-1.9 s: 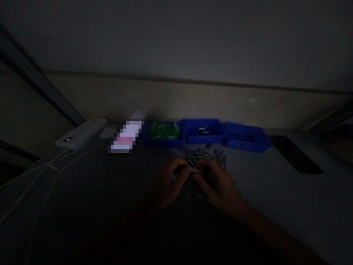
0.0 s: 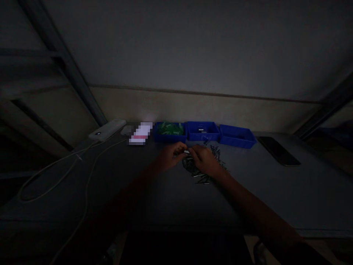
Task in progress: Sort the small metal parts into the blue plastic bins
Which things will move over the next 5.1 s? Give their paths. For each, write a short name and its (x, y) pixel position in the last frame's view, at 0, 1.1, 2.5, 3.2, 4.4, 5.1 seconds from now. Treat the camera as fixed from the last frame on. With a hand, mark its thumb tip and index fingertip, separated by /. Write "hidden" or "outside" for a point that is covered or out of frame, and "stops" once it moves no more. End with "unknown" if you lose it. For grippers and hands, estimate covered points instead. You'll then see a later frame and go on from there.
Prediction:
small metal pin: (187, 152) (204, 131) hidden hidden hidden hidden
small metal pin: hidden hidden (188, 151) (206, 131) hidden hidden
left hand: (186, 155)/(187, 150) (184, 165)/(185, 167) (184, 151)/(185, 153) (185, 163)/(186, 161) (185, 155)/(187, 153) (186, 153)/(189, 155)
right hand: (188, 150)/(189, 157) (206, 133)/(208, 133) (191, 156)/(190, 150) (209, 131)/(209, 131) (192, 154)/(191, 156) (192, 158)/(191, 157)

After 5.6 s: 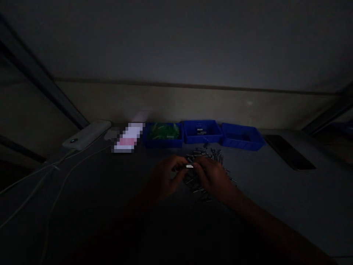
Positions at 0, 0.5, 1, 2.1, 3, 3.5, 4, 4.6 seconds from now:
small metal pin: (189, 166) (192, 156) (213, 131) hidden hidden hidden hidden hidden
small metal pin: hidden hidden hidden hidden (192, 167) (209, 148) (219, 144) hidden
blue plastic bin with metal parts: (202, 131) (202, 131) (201, 131) (205, 138) stops
left hand: (186, 169)/(187, 165) (184, 162)/(184, 169) (180, 168)/(182, 169) (184, 160)/(183, 172) (188, 167)/(189, 170) (189, 169)/(190, 172) (191, 182)/(190, 179) (186, 172)/(192, 168)
right hand: (195, 163)/(194, 170) (196, 158)/(194, 158) (213, 131)/(213, 132) (189, 176)/(188, 169) (194, 174)/(193, 167) (211, 152)/(210, 151) (222, 143)/(221, 141) (220, 139)/(220, 139)

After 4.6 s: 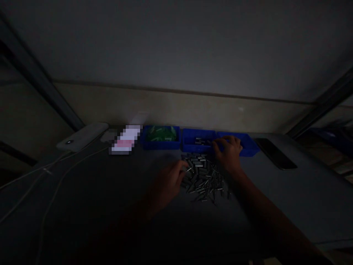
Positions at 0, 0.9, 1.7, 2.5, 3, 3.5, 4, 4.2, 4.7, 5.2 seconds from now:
small metal pin: hidden hidden hidden hidden hidden hidden hidden (183, 178) (185, 171) (186, 172)
left hand: (183, 173)/(188, 169) (180, 168)/(188, 168) (183, 169)/(188, 165) (184, 167)/(185, 168) (184, 165)/(180, 177) (184, 179)/(181, 182) (180, 189)/(180, 187) (180, 183)/(179, 184) (184, 168)/(181, 180) (184, 164)/(180, 181)
right hand: (214, 142)/(214, 142) (208, 152)/(210, 141) (203, 148)/(206, 144) (197, 165)/(196, 169) (194, 169)/(194, 172) (233, 139)/(238, 152) (235, 139)/(237, 149) (237, 138)/(236, 140) (187, 178)/(185, 170) (190, 174)/(190, 173)

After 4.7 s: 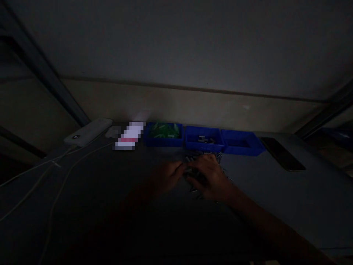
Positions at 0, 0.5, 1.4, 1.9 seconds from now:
small metal pin: (187, 169) (188, 169) (197, 160) (192, 131)
left hand: (186, 166)/(183, 177) (186, 161)/(182, 178) (188, 166)/(187, 177) (184, 182)/(187, 183)
right hand: (188, 176)/(187, 168) (192, 172)/(192, 171) (198, 159)/(197, 160) (192, 132)/(192, 132)

